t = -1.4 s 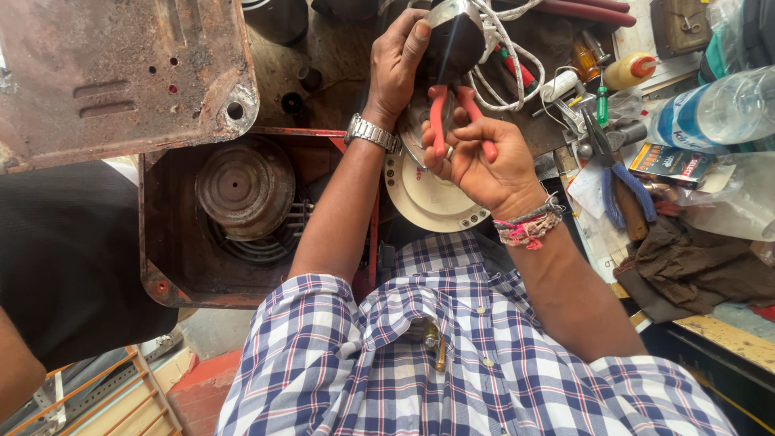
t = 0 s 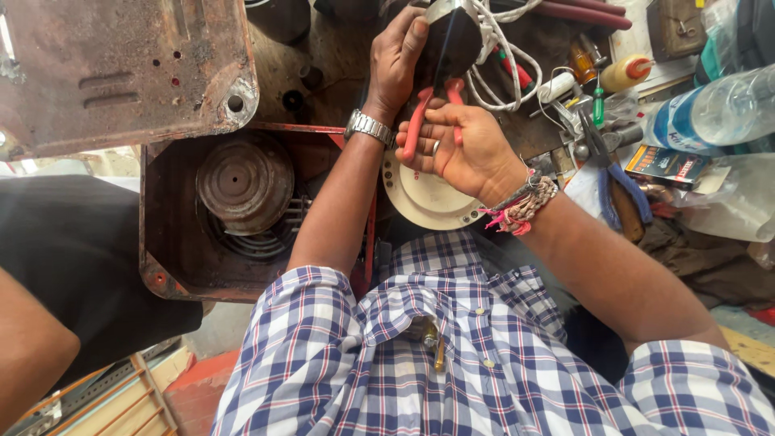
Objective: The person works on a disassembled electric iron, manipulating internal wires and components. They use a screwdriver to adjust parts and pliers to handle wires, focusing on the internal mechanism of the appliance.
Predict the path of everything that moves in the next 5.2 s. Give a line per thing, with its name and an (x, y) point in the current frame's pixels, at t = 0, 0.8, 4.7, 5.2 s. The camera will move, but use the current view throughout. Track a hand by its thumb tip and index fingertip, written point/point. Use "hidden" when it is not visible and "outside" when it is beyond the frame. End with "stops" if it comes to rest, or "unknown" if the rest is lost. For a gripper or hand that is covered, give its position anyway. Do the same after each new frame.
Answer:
black electric iron: (438, 58) (439, 68) (379, 80) (380, 79)
red-handled pliers: (436, 107) (579, 99) (578, 91) (578, 91)
left hand: (423, 19)/(430, 13) (417, 20)/outside (404, 82)/(405, 72) (405, 78)/(402, 73)
right hand: (438, 103)/(422, 103) (564, 145)/(586, 120) unknown

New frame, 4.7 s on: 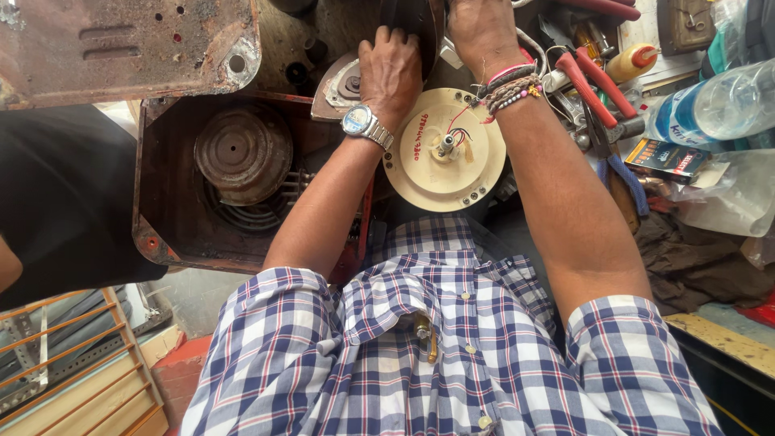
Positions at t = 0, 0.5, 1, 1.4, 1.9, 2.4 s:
left hand: (407, 60)/(409, 49) (408, 55)/(406, 50) (408, 56)/(407, 49) (383, 76)/(386, 74) (396, 49)/outside (396, 10)/(398, 7)

